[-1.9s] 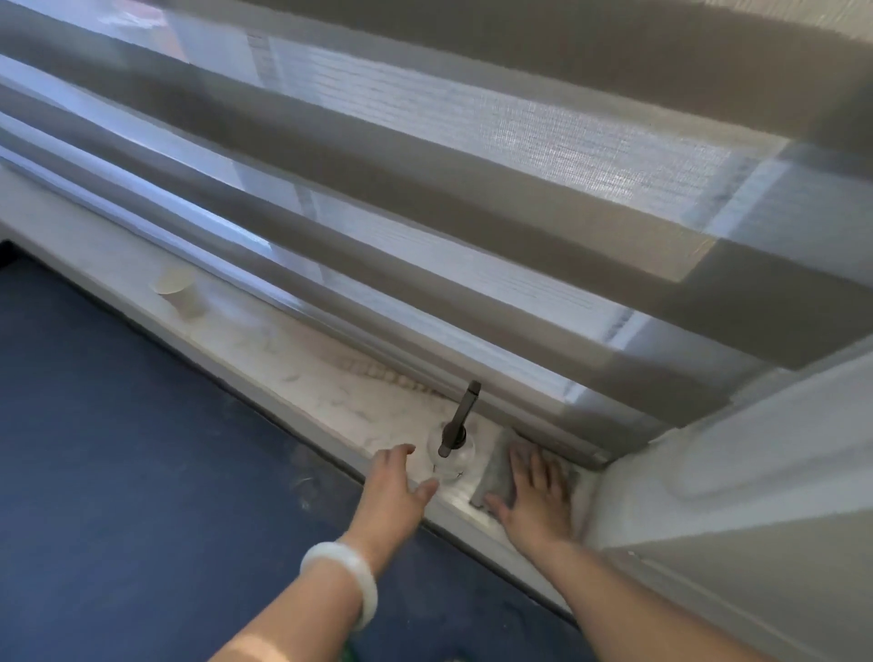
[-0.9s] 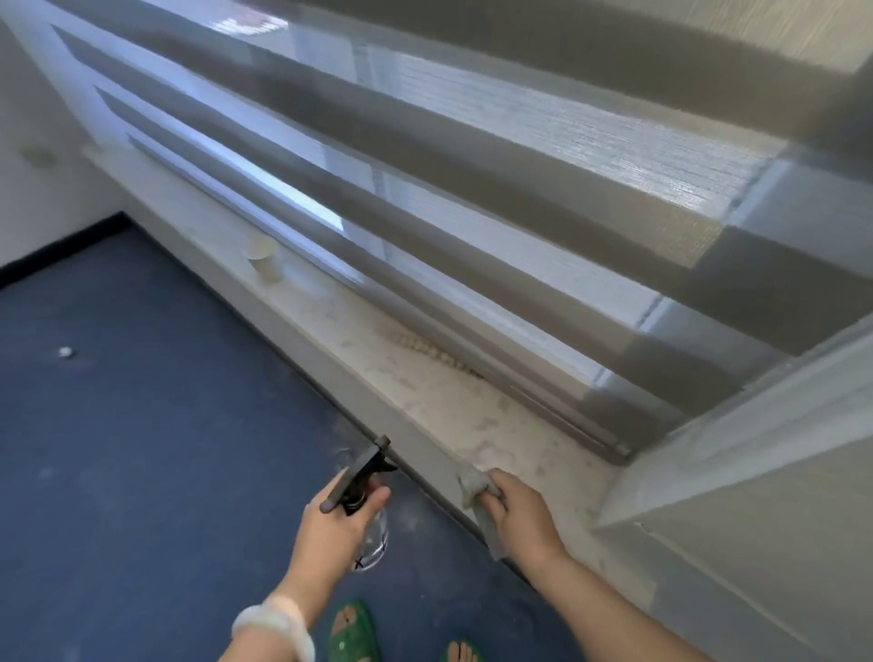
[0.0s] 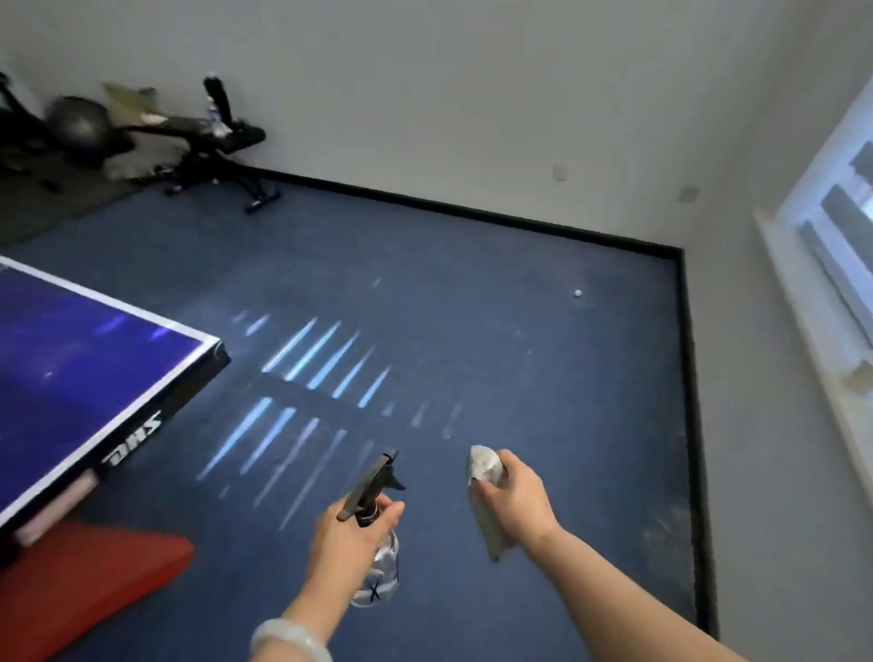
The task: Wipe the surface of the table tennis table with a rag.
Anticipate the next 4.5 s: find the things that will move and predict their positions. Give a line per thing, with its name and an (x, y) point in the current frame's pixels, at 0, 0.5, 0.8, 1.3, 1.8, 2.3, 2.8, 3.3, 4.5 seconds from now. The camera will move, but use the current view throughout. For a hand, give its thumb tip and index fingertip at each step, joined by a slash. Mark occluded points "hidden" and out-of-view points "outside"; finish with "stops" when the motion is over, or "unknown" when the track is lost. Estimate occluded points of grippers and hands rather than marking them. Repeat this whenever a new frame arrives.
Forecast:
clear spray bottle with black trigger: (372, 536) outside outside outside hidden hidden hidden hidden hidden
grey rag: (487, 498) (132, 523) outside outside outside hidden hidden hidden hidden
left hand: (401, 506)/(392, 514) outside outside outside unknown
right hand: (479, 480)/(493, 482) (105, 514)/(123, 508) outside outside unknown

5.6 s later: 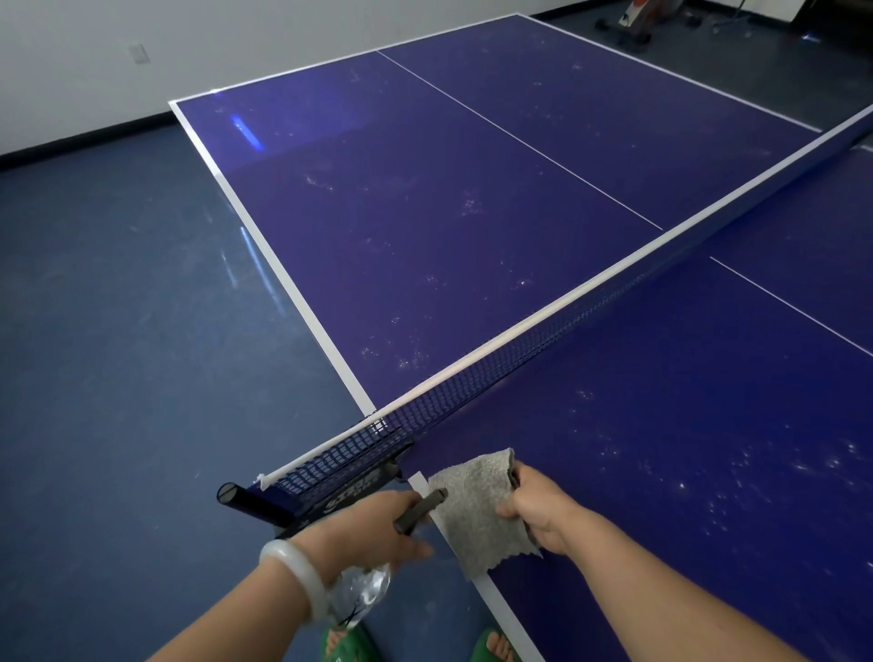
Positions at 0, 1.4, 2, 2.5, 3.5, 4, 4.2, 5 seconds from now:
clear spray bottle with black trigger: (378, 562) (353, 550) (348, 557) (360, 508) (459, 420) (450, 423) stops
grey rag: (482, 512) (538, 407) (525, 395) (541, 408) (552, 474) (548, 468) (507, 493) outside
left hand: (431, 548)/(427, 525) (390, 507)/(382, 484) (383, 515)/(373, 491) (395, 481)/(382, 459) (490, 416)/(485, 372) (464, 449)/(446, 401) (445, 471)/(419, 418) (552, 499)/(541, 449)
right hand: (497, 513)/(484, 470) (517, 411)/(530, 377) (498, 397)/(513, 367) (516, 405)/(532, 378) (535, 469)/(538, 436) (527, 456)/(543, 427) (482, 491)/(497, 457) outside

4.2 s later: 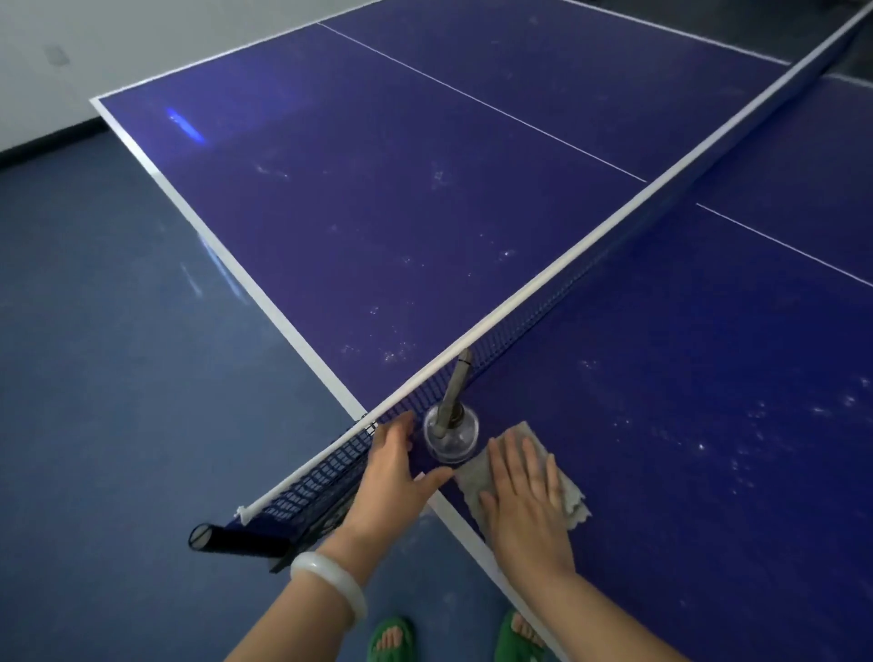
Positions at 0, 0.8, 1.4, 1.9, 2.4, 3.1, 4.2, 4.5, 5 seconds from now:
grey rag: (520, 482) outside (818, 627) (769, 484) (677, 423) (573, 346) (680, 563) outside outside
left hand: (451, 470)/(414, 415) (569, 481)/(550, 429) (564, 476)/(541, 439) (564, 476)/(540, 440) (561, 480)/(541, 442) (563, 479)/(544, 440) (565, 478)/(542, 434) (563, 481)/(544, 435) (563, 475)/(549, 435)
right hand: (492, 484)/(504, 444) outside/(814, 648) (783, 588)/(825, 572) (742, 467)/(763, 437) (650, 416)/(667, 385) (547, 338)/(550, 308) (641, 562)/(660, 514) (761, 625)/(818, 621) outside

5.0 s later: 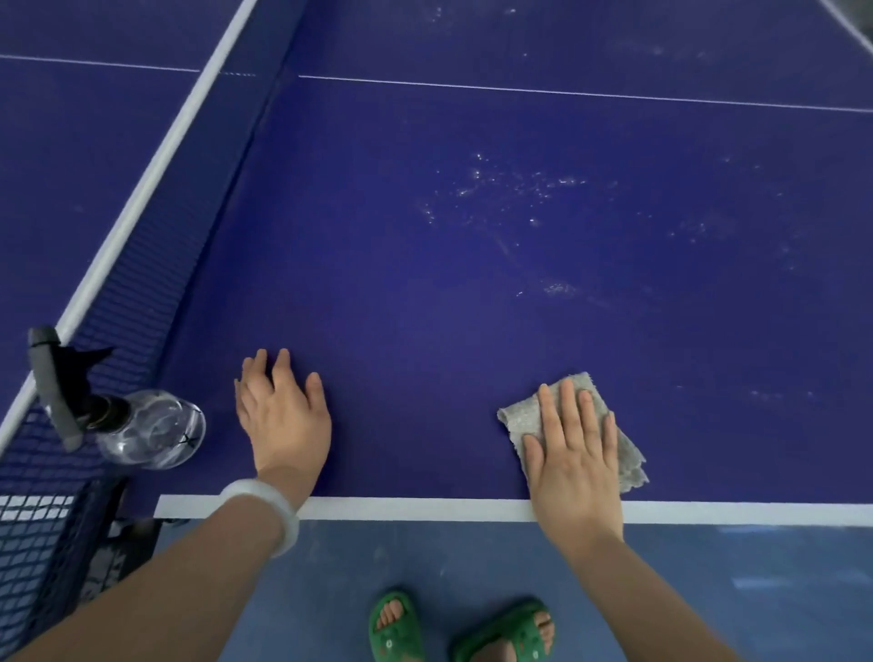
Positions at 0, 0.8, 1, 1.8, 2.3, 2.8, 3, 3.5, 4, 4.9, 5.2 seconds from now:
grey rag: (572, 437) (712, 429) (597, 391) (691, 315) (576, 242) (555, 311) (696, 338) (755, 439) (752, 437) (781, 410) outside
left hand: (309, 378)/(277, 355) (490, 380)/(444, 351) (487, 378)/(445, 349) (487, 376)/(443, 353) (488, 377)/(444, 351) (486, 379)/(442, 353) (488, 379)/(444, 354) (488, 383)/(443, 355) (570, 368)/(552, 335) (653, 367)/(605, 335) (649, 367)/(603, 335)
right hand: (536, 434)/(553, 393) (674, 406)/(698, 382) (569, 409)/(561, 361) (657, 303)/(678, 279) (546, 242)/(552, 213) (531, 327)/(526, 289) (662, 322)/(685, 299) (721, 420)/(741, 390) (718, 424)/(738, 392) (756, 424)/(739, 377) (849, 365)/(872, 347)

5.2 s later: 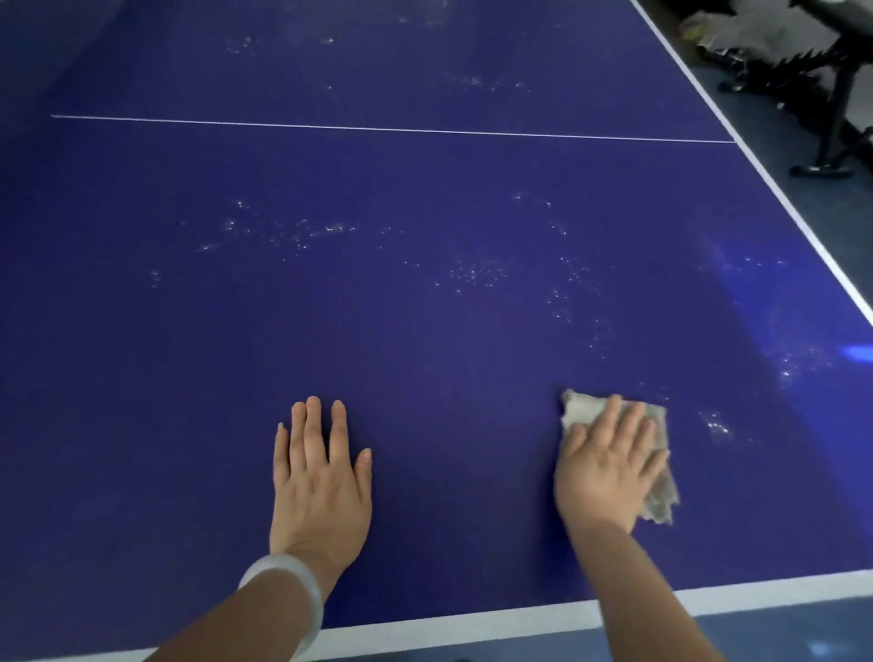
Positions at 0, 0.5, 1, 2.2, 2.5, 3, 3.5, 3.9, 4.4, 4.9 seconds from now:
grey rag: (618, 453) (617, 378) (506, 324) (501, 540) (575, 553) (585, 548) (782, 526) (831, 480) (701, 419) (654, 489)
left hand: (360, 451)/(329, 411) (360, 448)/(330, 412) (361, 450)/(331, 415) (361, 455)/(333, 416) (360, 452)/(333, 414) (534, 423)/(500, 378) (524, 428)/(491, 387) stops
right hand: (588, 429)/(619, 404) (585, 360)/(614, 338) (479, 326)/(486, 296) (466, 548)/(481, 493) (543, 551)/(560, 500) (543, 556)/(557, 497) (750, 496)/(775, 475) (798, 456)/(813, 431) (671, 426)/(672, 385) (616, 501)/(622, 448)

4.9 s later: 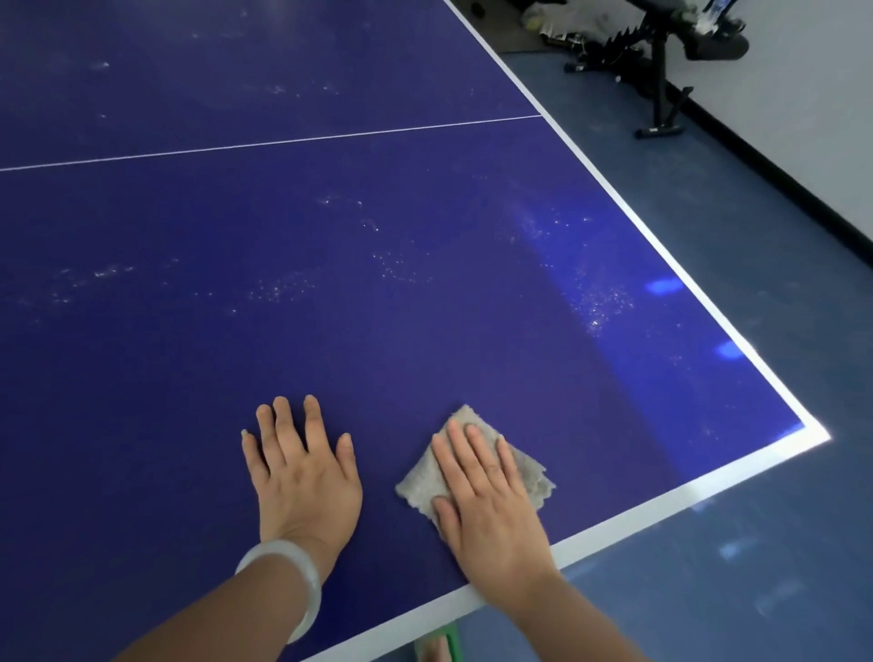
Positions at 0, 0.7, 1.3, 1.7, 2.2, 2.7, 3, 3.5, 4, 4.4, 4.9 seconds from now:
grey rag: (473, 471) (667, 442) (730, 401) (675, 400) (765, 403) (659, 276) (705, 331) (655, 281) (616, 297) (631, 337) (623, 290)
left hand: (336, 438)/(303, 409) (338, 444)/(300, 409) (561, 390)/(522, 353) (557, 392)/(518, 359) (553, 388)/(518, 353) (548, 372)/(514, 343) stops
right hand: (439, 495)/(440, 437) (640, 428)/(653, 396) (707, 408)/(702, 375) (647, 407)/(651, 369) (746, 415)/(723, 383) (667, 277)/(650, 269) (712, 333)/(690, 316) (660, 286)/(643, 277) (608, 317)/(584, 291) (619, 352)/(601, 320) (603, 298)/(597, 272)

